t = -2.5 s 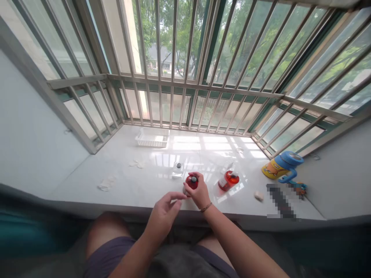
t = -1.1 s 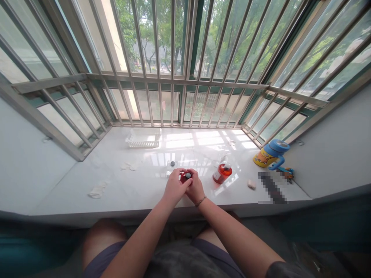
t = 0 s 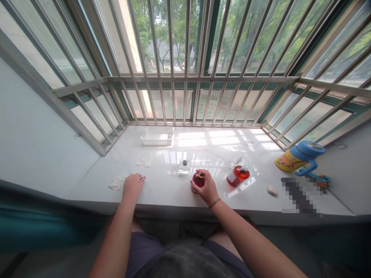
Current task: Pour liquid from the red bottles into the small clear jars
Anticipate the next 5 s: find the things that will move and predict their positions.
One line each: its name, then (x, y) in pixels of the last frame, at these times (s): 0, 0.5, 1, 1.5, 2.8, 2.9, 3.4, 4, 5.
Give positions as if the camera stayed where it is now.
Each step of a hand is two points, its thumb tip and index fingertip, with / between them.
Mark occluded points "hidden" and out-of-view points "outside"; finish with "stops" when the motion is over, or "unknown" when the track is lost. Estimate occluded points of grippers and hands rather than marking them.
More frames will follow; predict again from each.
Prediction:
red bottle with label: (198, 180) (200, 177) (201, 178) (201, 178) (200, 173) (200, 172) (200, 171) (199, 173) (200, 174)
black bottle cap: (184, 162) (184, 162) (184, 164) (183, 164) (150, 168) stops
small clear square jar: (184, 168) (184, 168) (184, 169) (183, 168) (183, 168) (185, 168) (182, 183) (182, 186) (183, 192)
left hand: (144, 176)/(143, 178) (192, 165)/(189, 158) (189, 166)/(183, 162) (190, 167)/(183, 158) (185, 175)/(182, 158) (189, 176)/(187, 161) (187, 190)/(183, 176) (188, 193)/(184, 178) (185, 200)/(183, 183)
right hand: (193, 181)/(198, 174) (195, 178)/(200, 171) (195, 178)/(201, 171) (195, 178)/(201, 171) (195, 174)/(201, 166) (195, 173)/(200, 166) (193, 173)/(200, 165) (191, 176)/(198, 164) (181, 199)/(186, 182)

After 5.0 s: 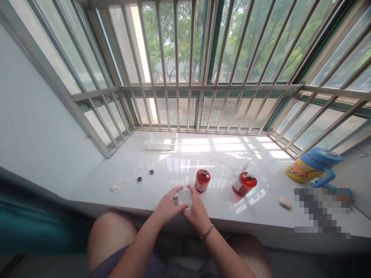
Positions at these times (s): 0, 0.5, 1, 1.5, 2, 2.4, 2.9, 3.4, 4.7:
red bottle with label: (202, 180) (202, 179) (193, 184) (182, 192) (185, 193) (188, 194) (181, 190) (175, 183) (189, 170)
small clear square jar: (184, 198) (199, 204) (219, 193) (204, 188) (201, 187) (203, 187) (205, 186) (209, 183) (205, 190)
left hand: (186, 207)/(184, 189) (201, 182)/(197, 166) (200, 189)/(196, 176) (190, 200)/(181, 181) (191, 204)/(189, 182) (195, 204)/(194, 183) (187, 195)/(183, 178) (180, 184)/(176, 170) (194, 175)/(187, 162)
right hand: (182, 206)/(188, 187) (191, 212)/(201, 195) (213, 200)/(223, 184) (198, 200)/(205, 178) (196, 200)/(201, 177) (198, 199)/(200, 177) (200, 197)/(207, 177) (205, 191)/(213, 176) (198, 198)/(205, 182)

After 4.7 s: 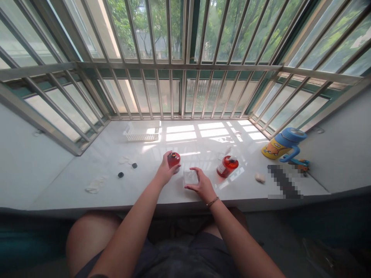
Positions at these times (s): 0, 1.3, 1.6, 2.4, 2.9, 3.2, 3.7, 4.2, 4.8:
red bottle with label: (174, 161) (208, 146) stops
black bottle cap: (121, 175) (121, 175) (120, 175) (120, 175) (133, 172) (164, 172) (186, 179) (208, 176) (207, 178)
left hand: (179, 165)/(171, 152) (145, 162)/(145, 158) (130, 172)/(126, 167) (121, 174)/(120, 172) (140, 170)/(136, 168) (162, 171)/(160, 168) (183, 177)/(181, 173) (181, 181)/(179, 183) (182, 189)/(178, 190)
right hand: (185, 186)/(191, 170) (186, 185)/(192, 171) (186, 186)/(191, 171) (185, 186)/(192, 170) (184, 186)/(192, 169) (185, 186)/(194, 166) (190, 185)/(194, 172) (205, 179)/(207, 176) (206, 180)/(207, 177)

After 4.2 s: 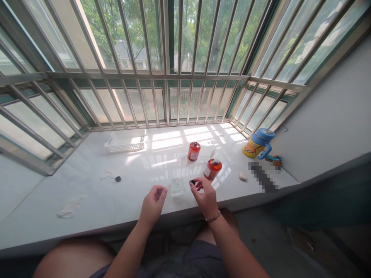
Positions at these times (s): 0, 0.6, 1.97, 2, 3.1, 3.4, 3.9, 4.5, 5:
black bottle cap: (193, 182) (193, 184) (203, 189) (203, 189) (203, 189) (203, 189) (203, 189) hidden hidden
translucent white nozzle: hidden hidden hidden hidden (212, 161) (212, 163) (215, 162) (230, 159) (183, 175)
left hand: (167, 191)/(166, 193) (169, 199)/(166, 201) (186, 184)/(181, 170) (187, 183)/(181, 169) (220, 173)/(213, 161) (219, 174)/(211, 162) (219, 174)/(208, 163) (217, 188)/(203, 159) (185, 186)/(180, 173)
right hand: (192, 185)/(193, 182) (193, 186)/(194, 183) (205, 185)/(206, 182) (206, 183)/(208, 181) (218, 166)/(218, 157) (216, 168)/(214, 161) (213, 163)/(217, 157) (225, 162)/(235, 157) (182, 178)/(185, 169)

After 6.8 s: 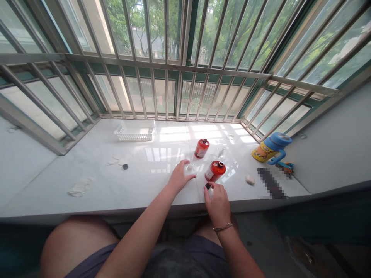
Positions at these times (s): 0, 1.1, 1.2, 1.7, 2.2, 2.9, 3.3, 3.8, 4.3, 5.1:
red bottle with label: (202, 148) (202, 148) (202, 148) (202, 148) (202, 148) (202, 148) (202, 149) (181, 151) (165, 167) (168, 163)
red bottle with label: (215, 171) (219, 168) (219, 168) (219, 170) (219, 172) (237, 169) stops
black bottle cap: (208, 186) (221, 163) (222, 163) (222, 164) (223, 165) (246, 162) stops
black bottle cap: (125, 166) (125, 166) (125, 166) (125, 166) (125, 166) (126, 167) (126, 167) (136, 168) (157, 164) (167, 156)
small clear square jar: (190, 170) (198, 168) stops
left hand: (195, 176)/(190, 163) (217, 172)/(220, 155) (218, 172)/(220, 155) (221, 175)/(221, 156) (220, 175)/(221, 160) (138, 164)/(135, 157) (127, 169)/(128, 167) (138, 170)/(138, 166) (161, 167)/(161, 164) (173, 167)/(167, 152)
right hand: (206, 189)/(208, 184) (220, 167)/(220, 160) (221, 168)/(226, 159) (226, 169)/(235, 163) (222, 167)/(225, 162) (243, 159)/(245, 155) (204, 147)/(208, 140) (180, 154)/(182, 144) (160, 170)/(156, 160) (165, 159)/(166, 157)

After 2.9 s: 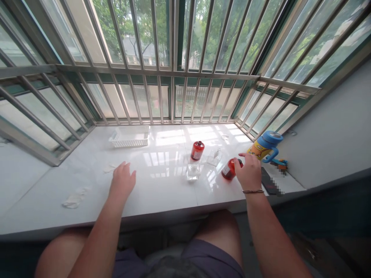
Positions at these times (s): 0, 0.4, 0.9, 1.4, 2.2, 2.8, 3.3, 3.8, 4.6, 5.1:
red bottle with label: (197, 151) (197, 151) (176, 155) (159, 172) (163, 167) (163, 168) (155, 169) (134, 173) (147, 181) (134, 176)
black bottle cap: (122, 174) (122, 175) (132, 174) (151, 170) (162, 161) (163, 162) (154, 162) (131, 165) (146, 174) (160, 178)
small clear square jar: (193, 173) (193, 173) (193, 173) (193, 173) (193, 173) (201, 174) (204, 175) (206, 177) stops
small clear jar with white top: (214, 159) (214, 159) (214, 159) (214, 159) (214, 159) (214, 159) (214, 159) (200, 155) (177, 163) (177, 163)
left hand: (134, 170)/(131, 164) (123, 176)/(124, 174) (134, 177)/(134, 173) (155, 173)/(156, 169) (169, 171)/(163, 156) (169, 170)/(161, 154) (161, 170)/(154, 155) (140, 172)/(132, 160) (153, 182)/(145, 168) (140, 175)/(132, 164)
right hand: (236, 159)/(238, 155) (199, 150)/(203, 142) (176, 158)/(177, 148) (154, 175)/(150, 166) (161, 164)/(162, 161) (177, 162)/(179, 157) (204, 165)/(204, 165) (201, 152)/(199, 148) (146, 178)/(142, 176) (160, 181)/(157, 178)

